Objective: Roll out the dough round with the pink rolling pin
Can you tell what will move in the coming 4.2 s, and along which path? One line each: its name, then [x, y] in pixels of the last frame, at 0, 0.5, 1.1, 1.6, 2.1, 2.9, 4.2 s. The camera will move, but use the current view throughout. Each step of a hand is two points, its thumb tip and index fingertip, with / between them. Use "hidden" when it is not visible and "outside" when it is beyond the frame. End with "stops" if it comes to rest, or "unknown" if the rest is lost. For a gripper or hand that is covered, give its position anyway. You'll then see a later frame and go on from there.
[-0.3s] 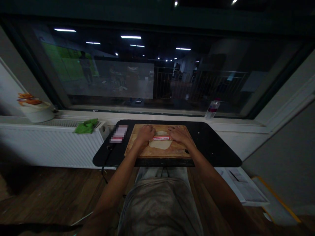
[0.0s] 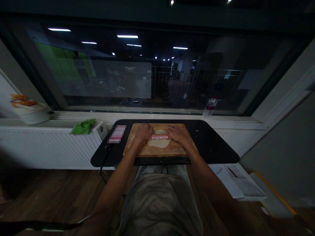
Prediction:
pink rolling pin: [160, 137] [161, 141] [161, 144] [161, 145] [162, 144] [162, 139] [160, 140]
left hand: [150, 128]/[150, 129] [149, 135]/[149, 136] [149, 139]/[150, 139] [151, 142]/[151, 140] [153, 144]/[151, 137] [154, 139]/[153, 136] [153, 144]/[153, 136]
right hand: [170, 133]/[166, 130] [172, 136]/[172, 138] [173, 140]/[172, 140] [172, 143]/[170, 141] [170, 139]/[169, 139] [169, 132]/[169, 134] [168, 134]/[169, 136]

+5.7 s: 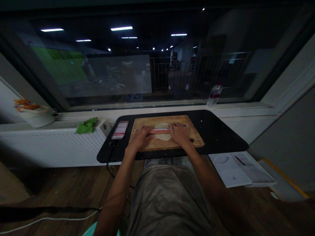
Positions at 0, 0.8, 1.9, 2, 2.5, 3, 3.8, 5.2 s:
pink rolling pin: [162, 131] [162, 129] [164, 126] [164, 126] [165, 125] [165, 125] [166, 125] [176, 116]
left hand: [153, 135]/[154, 129] [145, 133]/[148, 127] [154, 133]/[151, 130] [154, 134]/[152, 129] [154, 131]/[152, 126] [154, 134]/[150, 129] [155, 134]/[151, 127] [172, 146]/[174, 141]
right hand: [170, 125]/[171, 128] [165, 131]/[166, 126] [167, 128]/[168, 124] [167, 128]/[168, 124] [167, 127]/[168, 123] [167, 127]/[168, 123] [167, 126]/[168, 122] [179, 120]/[179, 116]

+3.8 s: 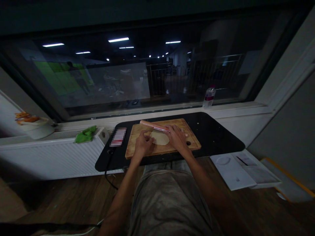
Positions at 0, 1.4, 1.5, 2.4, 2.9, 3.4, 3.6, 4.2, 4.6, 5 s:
pink rolling pin: [163, 129] [172, 119] [173, 120] [171, 122] [170, 123] [169, 125] [168, 127] [166, 128] stops
left hand: [153, 138]/[148, 132] [170, 150]/[171, 144] [168, 151]/[170, 147] [161, 147]/[162, 146] [162, 141]/[162, 143] [160, 141]/[159, 139] [161, 141]/[159, 139] [161, 141]/[159, 137] [164, 144]/[165, 145] [165, 146]/[165, 147]
right hand: [165, 130]/[165, 126] [175, 123]/[176, 119] [175, 123]/[175, 119] [173, 125]/[173, 122] [173, 126]/[173, 123] [170, 128]/[170, 124] [169, 128]/[169, 125] stops

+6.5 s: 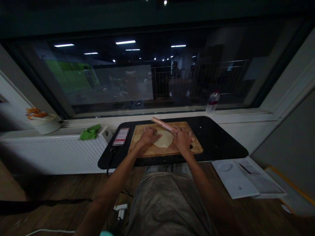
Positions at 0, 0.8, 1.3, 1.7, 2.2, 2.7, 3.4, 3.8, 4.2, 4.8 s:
pink rolling pin: [172, 129] [173, 128] [178, 123] [176, 124] [168, 129] [164, 134] [159, 132] [157, 132] [158, 130] [162, 134]
right hand: [172, 130]/[174, 128] [173, 128]/[174, 126] [179, 126]/[179, 122] [178, 126]/[178, 123] [169, 130]/[168, 127] [163, 134]/[163, 132] [157, 123]/[158, 124] [154, 123]/[154, 124] [155, 124]/[153, 123] [166, 129]/[163, 126]

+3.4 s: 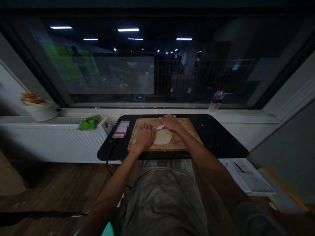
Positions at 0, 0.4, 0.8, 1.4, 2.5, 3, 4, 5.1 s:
pink rolling pin: [159, 127] [157, 127] [158, 125] [163, 129] [173, 123] stops
left hand: [154, 128]/[151, 125] [154, 127]/[151, 127] [155, 127]/[152, 126] [157, 127]/[155, 130] [159, 128]/[158, 127] stops
right hand: [159, 118]/[159, 119] [156, 117]/[155, 119] [156, 119]/[154, 117] [167, 125]/[164, 121] [174, 125]/[174, 121] [174, 126]/[173, 122] [173, 125]/[173, 123] [173, 126]/[171, 120]

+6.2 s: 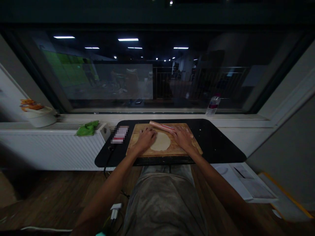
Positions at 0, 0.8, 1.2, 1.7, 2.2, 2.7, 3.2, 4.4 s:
pink rolling pin: [171, 130] [171, 130] [170, 130] [165, 133] [163, 132] stops
left hand: [154, 134]/[156, 135] [154, 136]/[158, 134] [155, 135]/[158, 134] [147, 129]/[150, 126] [152, 131]/[153, 127] [153, 129]/[154, 128] [151, 132]/[152, 129] unknown
right hand: [171, 131]/[170, 127] [172, 131]/[171, 127] [171, 132]/[171, 128] [169, 134]/[166, 130] stops

